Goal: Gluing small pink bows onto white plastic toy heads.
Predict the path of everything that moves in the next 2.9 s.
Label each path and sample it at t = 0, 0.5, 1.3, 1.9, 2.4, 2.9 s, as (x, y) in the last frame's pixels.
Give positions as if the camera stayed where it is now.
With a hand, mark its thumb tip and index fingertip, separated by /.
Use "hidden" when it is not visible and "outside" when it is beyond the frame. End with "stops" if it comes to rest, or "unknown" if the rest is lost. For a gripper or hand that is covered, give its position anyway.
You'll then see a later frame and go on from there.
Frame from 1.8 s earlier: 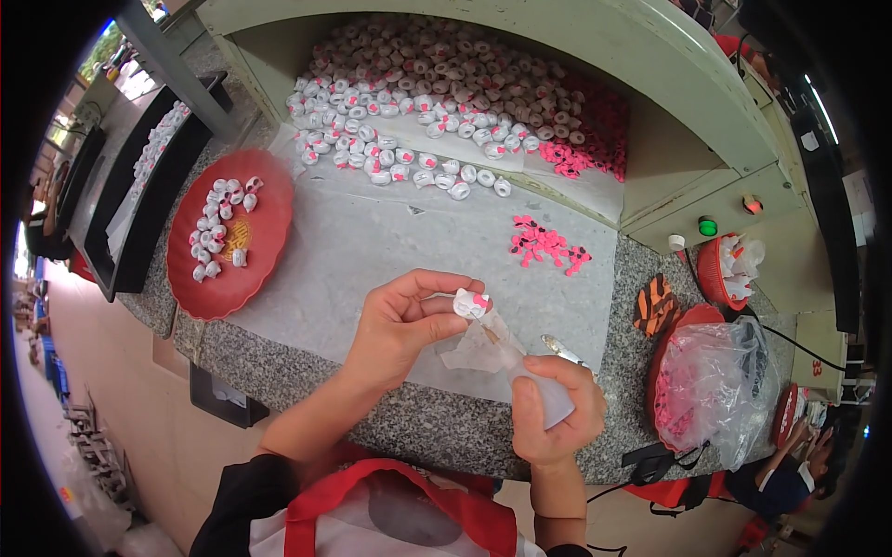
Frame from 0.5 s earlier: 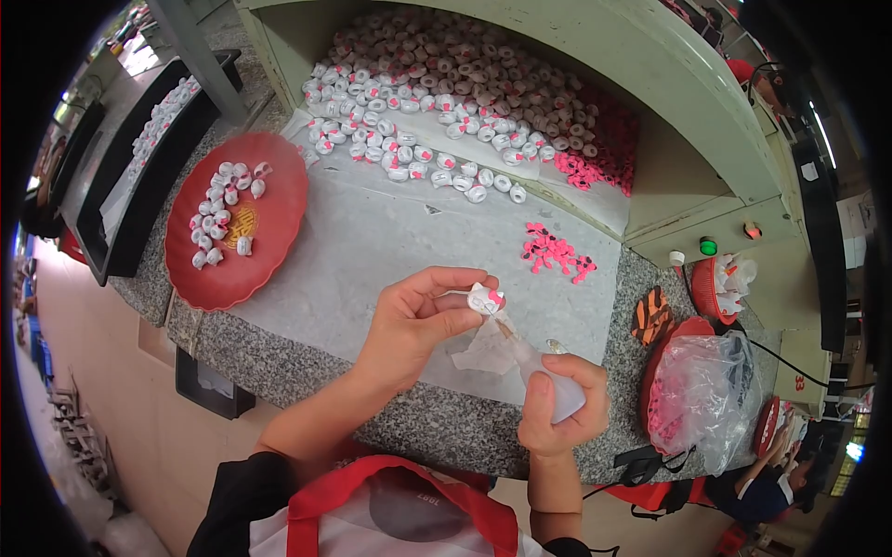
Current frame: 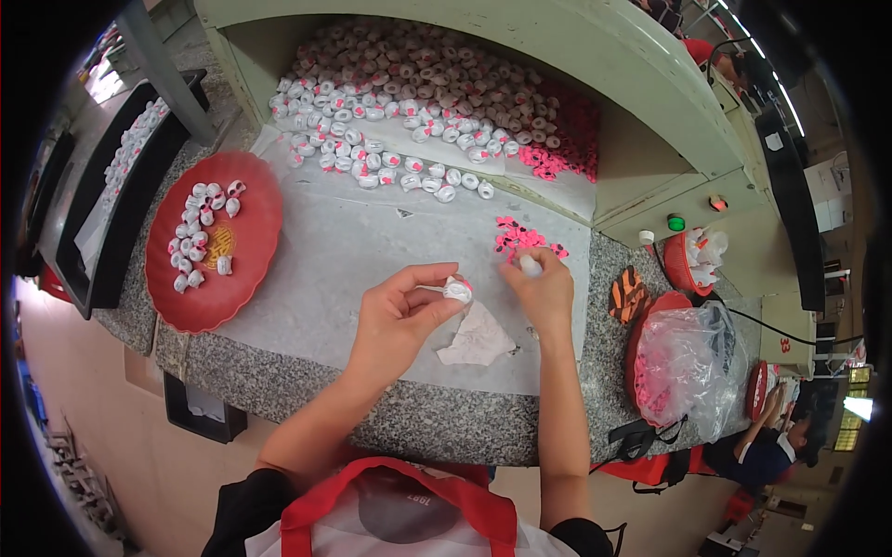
white toy head: (457, 290) (474, 302) (477, 319) (462, 296) hidden hidden
translucent glue bottle: (530, 265) (532, 331) (527, 339) (524, 340) (507, 338) (496, 318)
white tissue: (475, 338) (475, 338) (475, 338) (475, 338) (471, 320) (458, 318)
small pink bow: hidden (477, 317) (489, 321) (468, 300) hidden hidden
left hand: (455, 306)/(455, 271) (468, 317)/(473, 284) (471, 327)/(481, 301) (449, 296)/(459, 277) (454, 302)/(465, 292) (429, 299)/(437, 276)
right hand: (515, 265)/(525, 254) (491, 325)/(501, 316) (489, 332)/(493, 312) (492, 340)/(498, 323) (482, 325)/(486, 299) (477, 319)/(483, 298)

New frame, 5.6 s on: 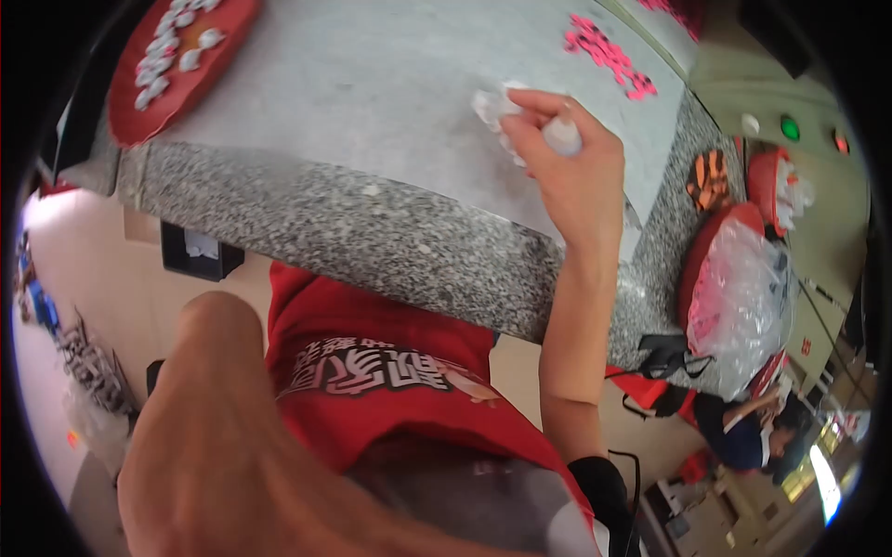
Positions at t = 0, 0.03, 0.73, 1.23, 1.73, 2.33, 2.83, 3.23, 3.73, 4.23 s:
translucent glue bottle: (560, 135) (577, 145) (576, 151) (580, 144) (582, 156) (578, 152) (587, 147) (589, 144) (570, 147) (579, 151)
white tissue: (496, 114) (517, 123) (527, 131) (526, 123) (531, 128) (535, 135) (541, 132) (541, 134) (531, 134) (536, 127)
left hand: outside outside outside outside outside (602, 445)/(571, 513) (632, 446)/(570, 528) (552, 533)/outside (535, 504)/outside (703, 535)/(683, 543)
right hand: (535, 130)/(539, 110) (538, 129)/(542, 108) (541, 137)/(544, 120) (545, 133)/(548, 117) (562, 141)/(565, 120) (558, 140)/(562, 121) (556, 140)/(562, 121) (564, 132)/(567, 116) (552, 137)/(558, 119) (553, 138)/(557, 117)

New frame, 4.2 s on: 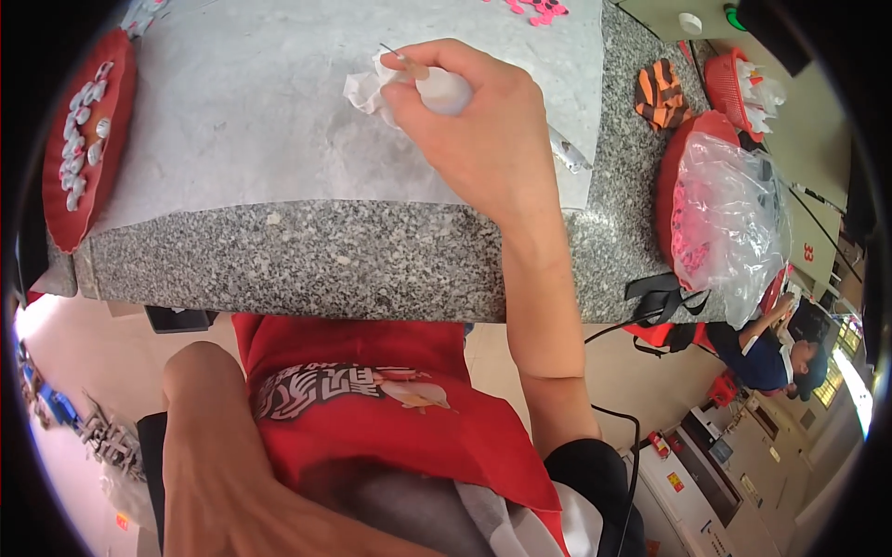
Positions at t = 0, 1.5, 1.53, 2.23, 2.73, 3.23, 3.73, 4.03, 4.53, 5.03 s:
white toy head: hidden outside outside outside (290, 15) (341, 15) (359, 15) stops
translucent glue bottle: (442, 91) (429, 115) (408, 119) (440, 59) (455, 15) (528, 166) (517, 161) (510, 158) (505, 162) (516, 154)
white tissue: (369, 89) (379, 83) (361, 86) (384, 141) stops
left hand: outside outside outside outside (267, 40)/outside (352, 65)/(347, 7) (366, 69)/(366, 8) (364, 70)/(360, 11) (353, 68)/(358, 6) (352, 59)/(362, 8)
right hand: (400, 91)/(402, 64) (392, 110)/(395, 70) (387, 111)/(389, 71) (422, 62)/(429, 64) (423, 40)/(473, 2) (481, 152)/(517, 99) unknown

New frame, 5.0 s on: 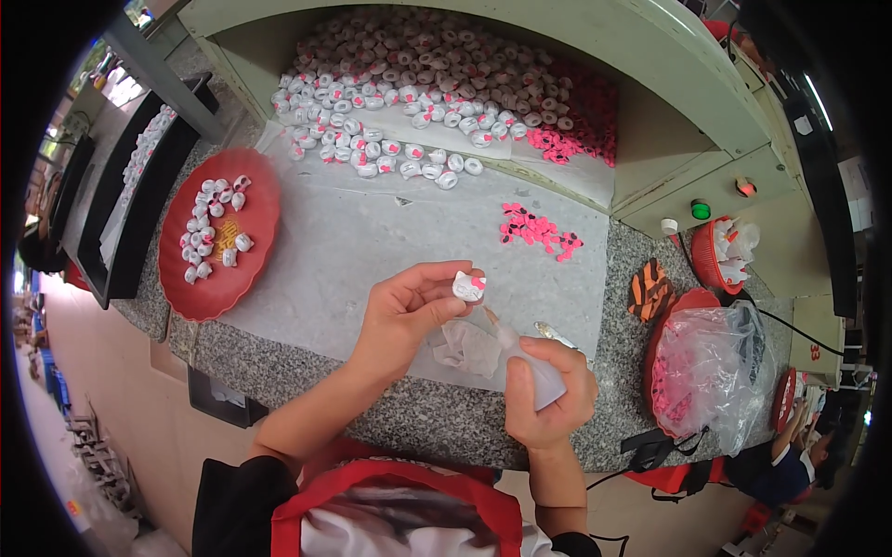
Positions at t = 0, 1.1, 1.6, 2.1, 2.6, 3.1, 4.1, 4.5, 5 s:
white toy head: (468, 285) (487, 307) (473, 296) (482, 288) (487, 303) (483, 305) (483, 305) (492, 323) (488, 315)
translucent glue bottle: (537, 376) (592, 311) (521, 228) (575, 311) (545, 324) (538, 330) (523, 338) (546, 331) (538, 325)
small pink bow: hidden hidden hidden (519, 299) (485, 314) (494, 306) (483, 310) (470, 295) (454, 276)
left hand: (459, 302)/(464, 264) (474, 319)/(487, 292) (461, 306)/(475, 277) (473, 303)/(480, 269) (478, 326)/(487, 291) (476, 319)/(486, 289) (465, 304)/(478, 281) (476, 338)/(478, 315) (477, 328)/(483, 299)
right hand: (515, 357)/(534, 340) (579, 311)/(587, 298) (507, 240)/(524, 226) (529, 303)/(537, 295) (495, 314)/(512, 316) (493, 320)/(501, 301) (480, 322)/(493, 299) (495, 332)/(514, 308) (493, 318)/(509, 306)

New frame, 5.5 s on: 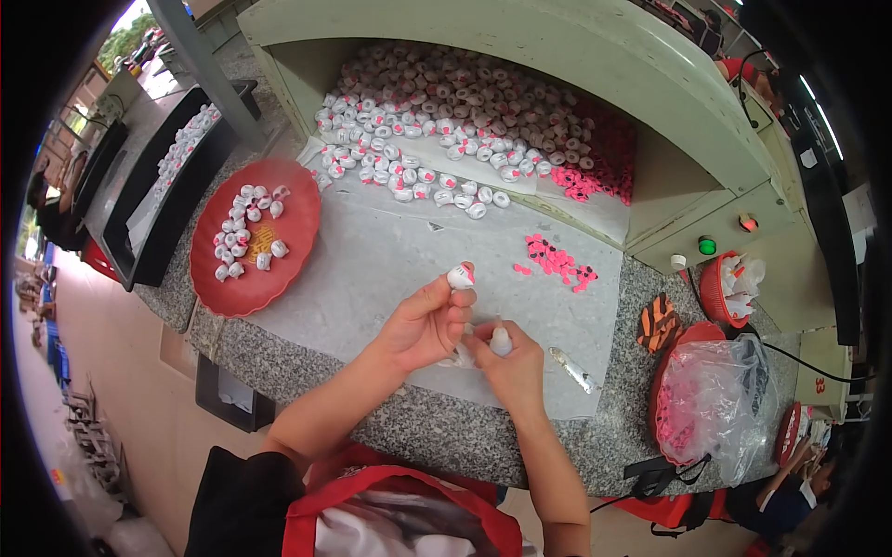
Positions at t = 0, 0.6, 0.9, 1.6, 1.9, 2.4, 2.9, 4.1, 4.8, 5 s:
white toy head: (460, 277) (499, 330) (499, 318) (494, 308) (492, 305) (376, 251) hidden (262, 229) stops
white toy head: (421, 191) (421, 191) (421, 191) (421, 191) (421, 191) (421, 191) hidden (494, 317) stops
translucent glue bottle: (500, 341) (552, 338) (560, 347) (553, 338) (559, 334) (552, 339) (501, 352) (558, 402) stops
white tissue: (460, 356) (502, 333) (497, 357) (497, 357) (520, 335) (523, 342) (478, 350) (481, 361) stops
small pink bow: (466, 280) hidden hidden hidden (500, 299) hidden hidden hidden hidden hidden
left hand: (438, 279)/(468, 268) (490, 335)/(500, 322) (491, 327)/(497, 306) (486, 325)/(490, 303) (481, 315)/(489, 296) (366, 264)/(370, 246) (411, 199)/(418, 184) (495, 335)/(496, 303) stops
right hand: (475, 338)/(484, 333) (517, 330)/(515, 322) (522, 345)/(527, 328) (514, 333)/(523, 323) (527, 329)/(538, 320) (528, 336)/(537, 330) (492, 358)/(500, 332) (533, 387)/(558, 370) stops

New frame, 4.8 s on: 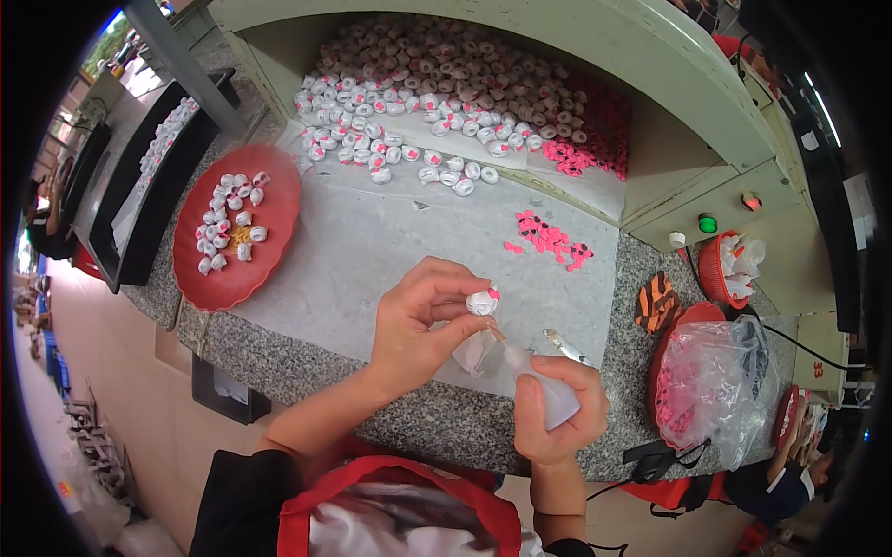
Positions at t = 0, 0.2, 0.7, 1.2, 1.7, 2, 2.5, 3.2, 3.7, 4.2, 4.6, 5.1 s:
white toy head: (482, 301) (482, 298) (486, 298) (487, 295) (444, 258) (458, 275) (486, 296) (495, 304) (498, 302) (501, 326) (507, 319) (316, 221)
translucent glue bottle: (549, 394) (554, 392) (556, 390) (557, 392) (520, 246) (562, 303) (546, 331) (542, 341) (543, 337) (552, 341) (555, 332) (544, 320)
small pink bow: (513, 248) (513, 248) (513, 248) (513, 248) (518, 278) (520, 291) (489, 308) (504, 310) (503, 307) hidden hidden hidden
left hand: (480, 317)/(484, 287) (479, 317)/(483, 285) (478, 318)/(481, 279) (478, 319)/(480, 276) (454, 277)/(449, 237) (469, 293)/(466, 256) (485, 314)/(488, 277) (487, 320)/(499, 294) (485, 314)/(494, 288) (488, 338)/(495, 305) (494, 338)/(493, 311) (345, 236)/(340, 217)
right hand: (524, 376)/(545, 359) (526, 373)/(550, 357) (529, 371)/(554, 356) (534, 372)/(554, 356) (528, 255)/(533, 241) (534, 293)/(534, 286) (505, 314)/(511, 307) (502, 324)/(510, 307) (505, 322)/(512, 308) (500, 345)/(518, 319) (505, 338)/(519, 314) (509, 309)/(514, 297)

